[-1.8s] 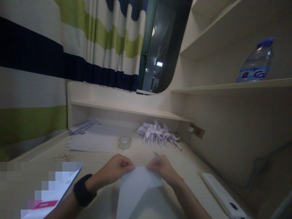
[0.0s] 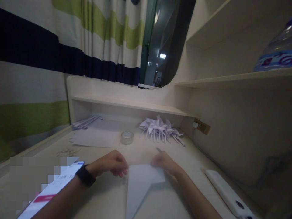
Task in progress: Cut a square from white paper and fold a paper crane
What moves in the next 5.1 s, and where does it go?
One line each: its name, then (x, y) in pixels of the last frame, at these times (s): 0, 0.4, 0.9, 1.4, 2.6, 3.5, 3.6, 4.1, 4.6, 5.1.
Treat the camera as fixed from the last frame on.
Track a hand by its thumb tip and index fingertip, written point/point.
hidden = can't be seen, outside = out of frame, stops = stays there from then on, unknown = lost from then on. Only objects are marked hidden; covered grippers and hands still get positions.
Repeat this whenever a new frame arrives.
white paper sheet folded into a triangle: (140, 182) (133, 182) (127, 181) (128, 188) (133, 152) (136, 171) (134, 172) (135, 168) (134, 167) (137, 171)
left hand: (128, 165)/(126, 171) (134, 161)/(131, 168) (131, 162)/(126, 169) (135, 167)/(129, 174) unknown
right hand: (151, 164)/(152, 166) (147, 166)/(149, 168) (156, 161)/(155, 163) (140, 171)/(140, 173) (148, 157)/(148, 160) (153, 174)/(150, 162) (147, 184)/(144, 169) (140, 201)/(138, 178) (138, 196)/(136, 177) (146, 200)/(141, 181)

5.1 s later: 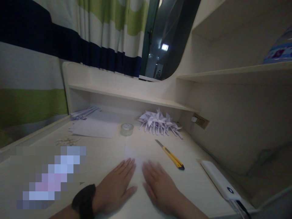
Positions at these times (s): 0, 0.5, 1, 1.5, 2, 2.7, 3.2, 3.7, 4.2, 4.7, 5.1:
white paper sheet folded into a triangle: (137, 159) (139, 161) (138, 159) (140, 162) (139, 161) (135, 163) (144, 163) (146, 164) stops
yellow utility knife: (172, 156) (172, 156) (172, 156) (172, 156) (172, 156) (172, 156) (170, 152) (164, 159) (161, 166) (159, 170) (160, 171)
left hand: (134, 189)/(139, 166) (134, 188)/(140, 169) (135, 188)/(142, 169) (135, 189)/(141, 169) (135, 189)/(143, 173) (123, 188)/(127, 174) (141, 171)/(144, 158) (141, 172)/(147, 159) (141, 171)/(147, 162) (142, 173)/(149, 167) (142, 172)/(149, 167)
right hand: (146, 186)/(141, 169) (152, 184)/(146, 174) (146, 169)/(148, 172) (154, 171)/(154, 172) (148, 179)/(146, 178) (148, 181)/(144, 179) (169, 154)/(170, 152) (168, 161)/(164, 158) (165, 169)/(161, 165) (163, 173)/(159, 169) (164, 175)/(160, 171)

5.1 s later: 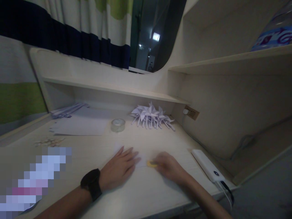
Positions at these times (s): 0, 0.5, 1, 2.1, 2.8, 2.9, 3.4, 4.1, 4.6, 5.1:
white paper sheet folded into a triangle: (139, 159) (139, 161) (139, 162) (137, 166) (130, 164) (130, 164) (127, 173) stops
yellow utility knife: (152, 164) (150, 164) (150, 168) (158, 178) (163, 172) (163, 172) (164, 169) (153, 168) (149, 175) (145, 174)
left hand: (134, 167)/(142, 161) (135, 169)/(143, 160) (135, 167)/(142, 158) (134, 168)/(141, 157) (131, 173)/(133, 158) (130, 172)/(134, 154) (133, 166)/(133, 165) (133, 163)/(131, 165) (132, 163)/(132, 163) (131, 162)/(134, 158)
right hand: (157, 167)/(153, 164) (153, 167)/(151, 163) (153, 170)/(150, 166) (160, 182)/(156, 175) (163, 176)/(160, 170) (164, 176)/(160, 170) (164, 173)/(161, 168) (155, 171)/(152, 167) (147, 175)/(146, 171) (147, 175)/(150, 172)

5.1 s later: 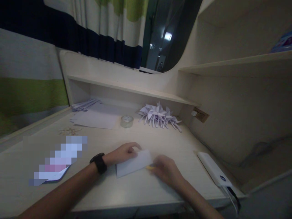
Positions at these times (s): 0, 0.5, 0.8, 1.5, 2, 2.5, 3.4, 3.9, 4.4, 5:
yellow utility knife: (151, 168) (148, 170) (147, 171) (147, 171) (146, 174) (145, 175) (146, 170) (144, 172) (144, 173) (153, 177)
left hand: (138, 155)/(141, 152) (138, 155)/(142, 153) (137, 161)/(145, 156) (133, 166)/(141, 157) (133, 172)/(143, 162) (131, 167)/(141, 160) (131, 167)/(141, 160) unknown
right hand: (152, 169)/(155, 167) (150, 171)/(154, 172) (151, 170)/(154, 173) (153, 171)/(152, 170) (152, 175)/(149, 174) (152, 175)/(148, 174) (152, 170)/(152, 171) (153, 171)/(155, 174) (152, 171)/(155, 175) (161, 178)/(162, 181)

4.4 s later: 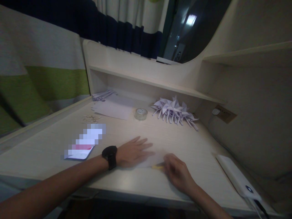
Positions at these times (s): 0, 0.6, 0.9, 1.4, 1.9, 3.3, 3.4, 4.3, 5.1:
white paper sheet folded into a triangle: (147, 160) (151, 159) (148, 162) (149, 161) (152, 156) (151, 157) (152, 159) (152, 160) (154, 151)
yellow utility knife: (158, 167) (169, 173) (182, 167) (189, 165) (174, 166) (165, 166) (164, 166) (164, 167) (190, 153)
left hand: (146, 159)/(155, 154) (146, 158)/(153, 147) (146, 171)/(151, 153) (145, 169)/(150, 151) (151, 153)/(147, 156) (150, 152)/(155, 145) (149, 154)/(156, 150) (148, 160)/(156, 153) (152, 170)/(156, 153)
right hand: (167, 167)/(170, 171) (177, 175)/(178, 179) (188, 172)/(190, 175) (196, 170)/(197, 172) (183, 171)/(181, 172) (172, 168)/(169, 168) (172, 168)/(168, 167) (170, 167)/(163, 165) (193, 156)/(189, 151)

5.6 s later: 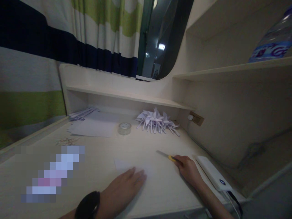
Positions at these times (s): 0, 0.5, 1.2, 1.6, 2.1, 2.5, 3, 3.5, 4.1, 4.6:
white paper sheet folded into a triangle: (131, 170) (133, 174) (133, 177) stops
yellow utility knife: (173, 159) (173, 159) (181, 163) stops
white paper strip: (132, 167) (134, 169) (139, 138) (137, 149) (137, 144) (136, 147) (135, 150) (135, 147) stops
left hand: (134, 185)/(146, 178) (137, 187)/(145, 180) (136, 136)/(140, 139) (134, 141)/(136, 142) (130, 140)/(128, 139) (132, 144)/(131, 144) (132, 145)/(133, 146) stops
right hand: (176, 161)/(173, 158) (177, 162)/(173, 157) (143, 136)/(141, 136) (140, 143)/(141, 146) (141, 145)/(141, 146) (141, 147)/(142, 148) (142, 149)/(142, 150) (142, 146)/(141, 147) (144, 144)/(142, 144) (143, 145)/(142, 145)

